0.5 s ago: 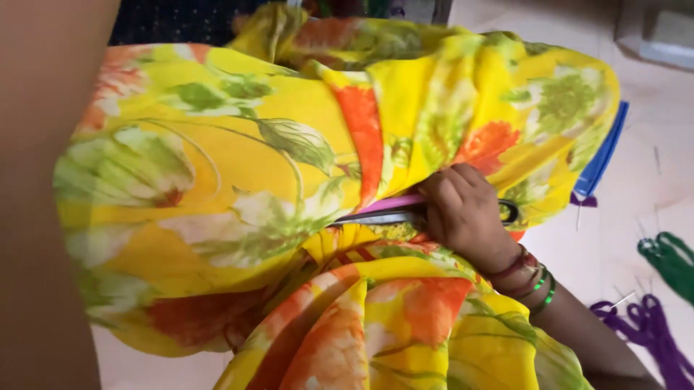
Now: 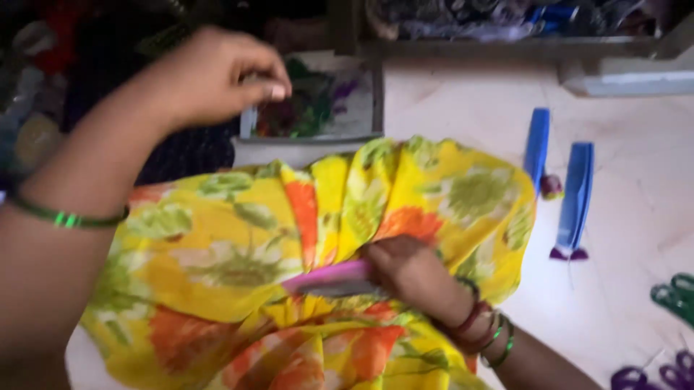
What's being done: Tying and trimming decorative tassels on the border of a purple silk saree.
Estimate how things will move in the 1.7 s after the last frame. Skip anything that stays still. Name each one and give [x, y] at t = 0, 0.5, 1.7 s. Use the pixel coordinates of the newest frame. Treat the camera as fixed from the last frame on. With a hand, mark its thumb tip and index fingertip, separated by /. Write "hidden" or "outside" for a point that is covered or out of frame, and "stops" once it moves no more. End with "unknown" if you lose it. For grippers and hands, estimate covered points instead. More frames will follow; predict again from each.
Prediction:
metal scissors: [363, 288] [385, 248] [371, 264]
pink comb: [338, 272] [365, 234] [347, 245]
left hand: [279, 95]/[277, 83] [207, 148]/[219, 138] [360, 120]/[360, 117]
right hand: [373, 276]/[369, 257] [393, 245]/[385, 222] [378, 241]/[372, 229]

